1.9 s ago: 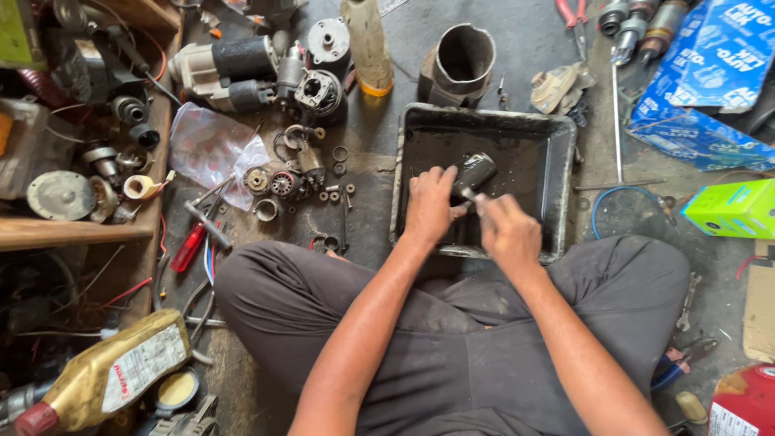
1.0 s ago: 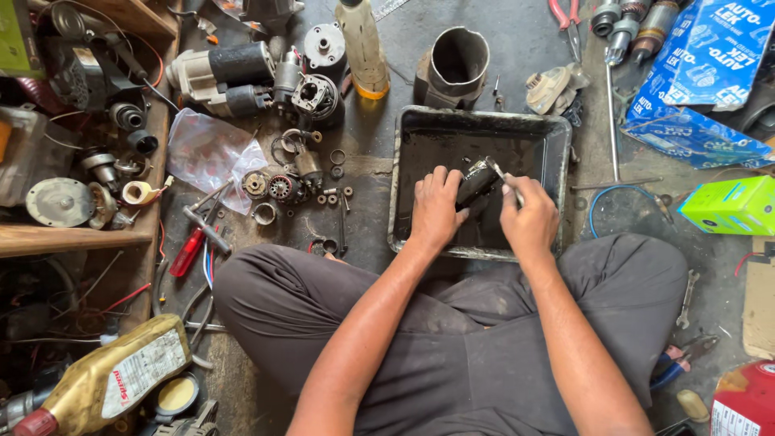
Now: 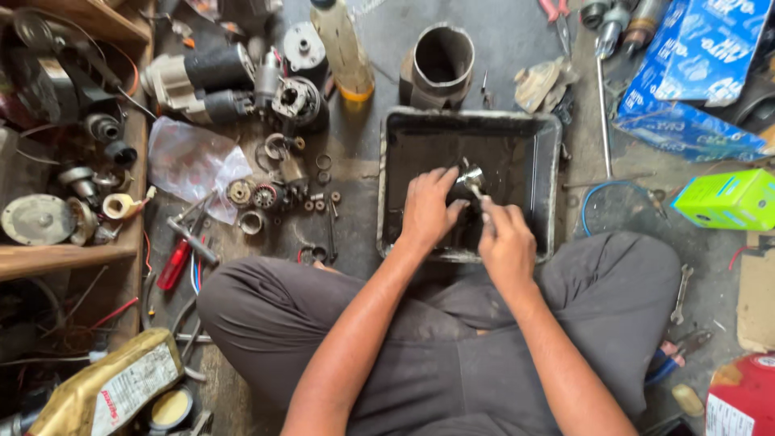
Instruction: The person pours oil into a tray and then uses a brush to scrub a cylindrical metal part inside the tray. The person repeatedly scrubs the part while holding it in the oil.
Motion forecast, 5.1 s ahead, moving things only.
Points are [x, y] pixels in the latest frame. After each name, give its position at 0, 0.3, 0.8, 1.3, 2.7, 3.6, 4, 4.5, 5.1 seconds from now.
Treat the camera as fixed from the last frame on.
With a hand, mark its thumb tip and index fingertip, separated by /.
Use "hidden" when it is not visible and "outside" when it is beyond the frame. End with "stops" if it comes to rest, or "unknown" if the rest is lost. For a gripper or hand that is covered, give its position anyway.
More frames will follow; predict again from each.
black cylindrical metal housing: [465, 188] [466, 185] [465, 186] [459, 185] [453, 187] [456, 185] [451, 187] [454, 188] [451, 177]
small scrubbing brush: [480, 195] [489, 185] [485, 187] [473, 190] [451, 214] [444, 204] [472, 180] [476, 180] [484, 191]
left hand: [463, 203]/[456, 166] [467, 200]/[454, 165] [466, 204]/[456, 170] [454, 209]/[452, 167] [443, 210]/[432, 174] [445, 204]/[433, 175] [448, 210]/[433, 177] [447, 212]/[434, 182] [452, 202]/[425, 168]
right hand: [492, 213]/[487, 193] [495, 207]/[492, 189] [491, 209]/[488, 193] [487, 211]/[483, 197] [465, 227]/[451, 208] [459, 225]/[450, 207] [477, 206]/[470, 192] [473, 212]/[472, 190] [498, 211]/[488, 197]

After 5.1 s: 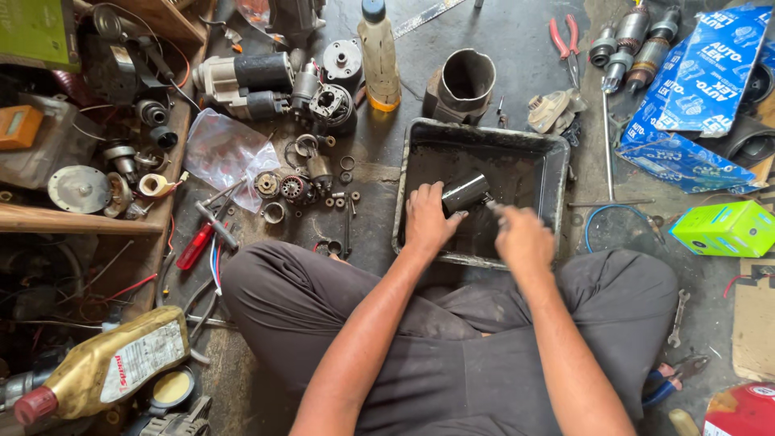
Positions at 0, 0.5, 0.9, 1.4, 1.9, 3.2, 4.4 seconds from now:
small scrubbing brush: [494, 207] [462, 220] [481, 203] [476, 204] [469, 213] [507, 198] [473, 206]
right hand: [507, 226]/[498, 213] [475, 230]/[466, 215] [487, 224]/[478, 205] [483, 222]/[475, 210] [478, 236]/[470, 211] [511, 212]/[509, 198] [487, 221]/[478, 207]

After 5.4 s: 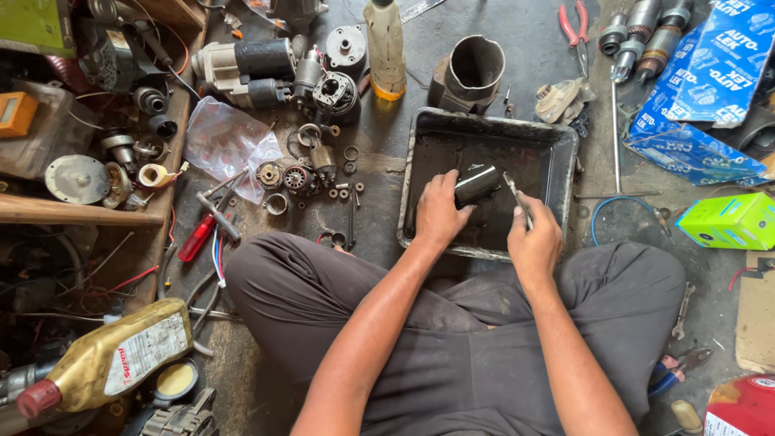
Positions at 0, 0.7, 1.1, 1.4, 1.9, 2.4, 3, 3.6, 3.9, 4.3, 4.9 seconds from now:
small scrubbing brush: [517, 194] [490, 194] [474, 200] [493, 194] [489, 195] [506, 202] [489, 194] [485, 193] [494, 188] [476, 200] [532, 184]
right hand: [518, 209]/[519, 193] [500, 212]/[495, 202] [492, 219]/[484, 203] [501, 211]/[494, 198] [498, 214]/[490, 198] [512, 216]/[508, 207] [496, 211]/[489, 199] [496, 209]/[489, 196] [497, 213]/[490, 196] [488, 216]/[479, 200] [530, 202]/[528, 189]

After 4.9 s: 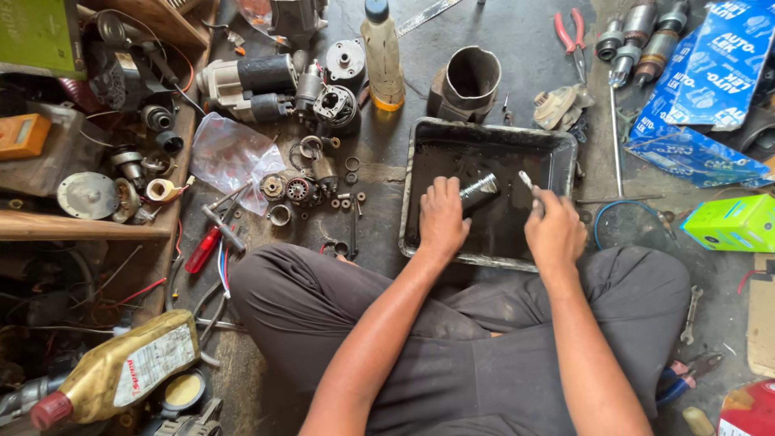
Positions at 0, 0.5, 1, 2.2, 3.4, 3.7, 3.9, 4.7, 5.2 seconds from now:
small scrubbing brush: [532, 188] [505, 193] [496, 196] [487, 204] [471, 216] [491, 205] [479, 209] [494, 198] [499, 199]
right hand: [530, 206]/[528, 193] [512, 210]/[510, 196] [504, 212]/[500, 201] [500, 218]/[496, 207] [486, 228]/[475, 210] [499, 224]/[494, 207] [493, 231]/[485, 209] [498, 223]/[493, 206] [500, 219]/[494, 204]

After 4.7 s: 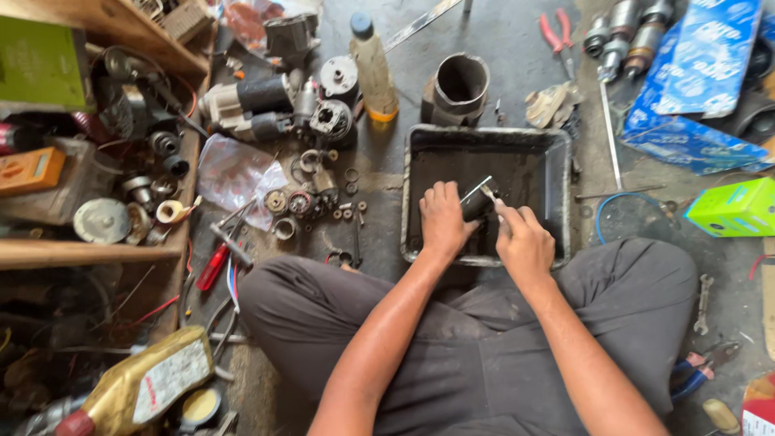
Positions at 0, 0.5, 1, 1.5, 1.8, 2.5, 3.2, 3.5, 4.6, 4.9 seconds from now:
black cylindrical metal housing: [478, 199] [480, 198] [483, 198] [479, 198] [466, 185] [468, 187] [468, 188] [469, 191] [475, 191] [469, 195]
small scrubbing brush: [494, 200] [498, 200] [497, 198] [527, 191] [513, 193] [468, 203] [469, 189] [488, 180] [517, 180] [506, 205]
left hand: [474, 223]/[454, 188] [480, 220]/[454, 187] [481, 224]/[458, 195] [479, 222]/[452, 196] [471, 205]/[445, 179] [468, 210]/[445, 182] [470, 213]/[447, 180] [472, 213]/[448, 180] [473, 215]/[451, 181] [478, 216]/[454, 176]
right hand: [500, 223]/[494, 208] [501, 219]/[494, 205] [505, 221]/[496, 204] [528, 213]/[524, 198] [523, 213]/[514, 197] [486, 220]/[474, 206] [486, 209]/[473, 196] [494, 204]/[485, 192] [520, 195]/[520, 181] [515, 215]/[510, 198]

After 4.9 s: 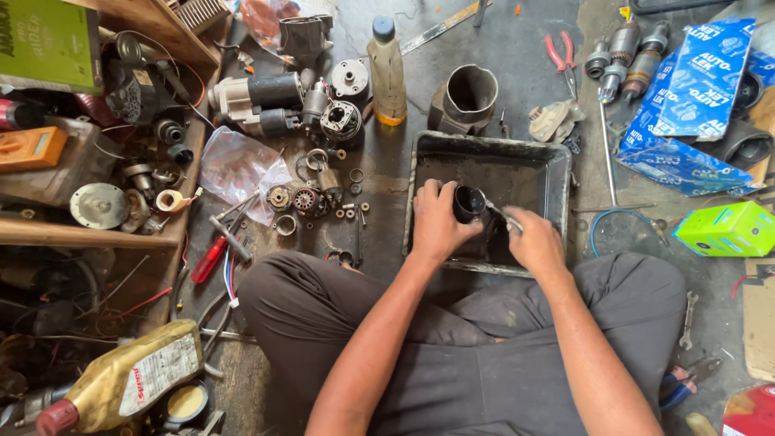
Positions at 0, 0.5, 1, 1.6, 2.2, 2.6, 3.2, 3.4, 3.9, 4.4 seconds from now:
black cylindrical metal housing: [467, 203] [474, 217] [482, 228] [485, 229] [481, 227] [478, 223] [467, 206] [463, 215] [469, 217] [474, 223]
small scrubbing brush: [503, 216] [499, 224] [503, 231] [488, 255] [488, 249] [482, 244] [516, 216] [499, 226] [493, 217] [498, 217]
left hand: [476, 224]/[454, 185] [473, 242]/[481, 195] [478, 248]/[491, 207] [476, 242]/[495, 207] [487, 244]/[491, 205] [489, 242]/[487, 203] [468, 233]/[464, 183] [468, 238]/[463, 195] [470, 227]/[480, 198] [468, 226]/[485, 200]
right hand: [511, 226]/[506, 209] [524, 238]/[515, 228] [524, 258]/[513, 240] [494, 265]/[489, 264] [498, 258]/[488, 254] [491, 255]/[481, 247] [529, 231]/[523, 218] [502, 231]/[503, 219] [519, 233]/[507, 221] [522, 234]/[513, 223]

